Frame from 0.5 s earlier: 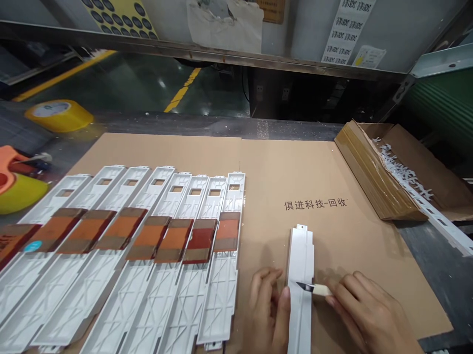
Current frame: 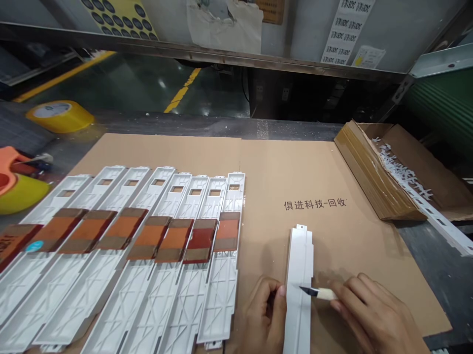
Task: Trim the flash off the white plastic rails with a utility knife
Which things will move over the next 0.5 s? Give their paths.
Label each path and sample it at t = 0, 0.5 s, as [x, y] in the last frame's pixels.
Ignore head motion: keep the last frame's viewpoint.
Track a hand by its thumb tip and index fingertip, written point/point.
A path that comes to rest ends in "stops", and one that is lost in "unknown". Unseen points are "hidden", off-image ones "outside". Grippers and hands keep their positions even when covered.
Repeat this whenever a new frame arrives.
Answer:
utility knife with cream handle: [324, 294] [319, 274]
left hand: [280, 288]/[284, 304] [287, 312]/[292, 284]
right hand: [339, 300]/[332, 296] [333, 280]/[325, 276]

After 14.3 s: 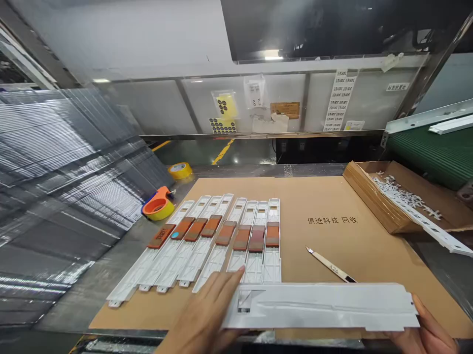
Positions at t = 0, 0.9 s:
white plastic rail: [321, 306] [286, 314]
left hand: [227, 307]/[245, 269] [202, 334]/[205, 310]
right hand: [410, 296]/[388, 291] [378, 281]/[363, 274]

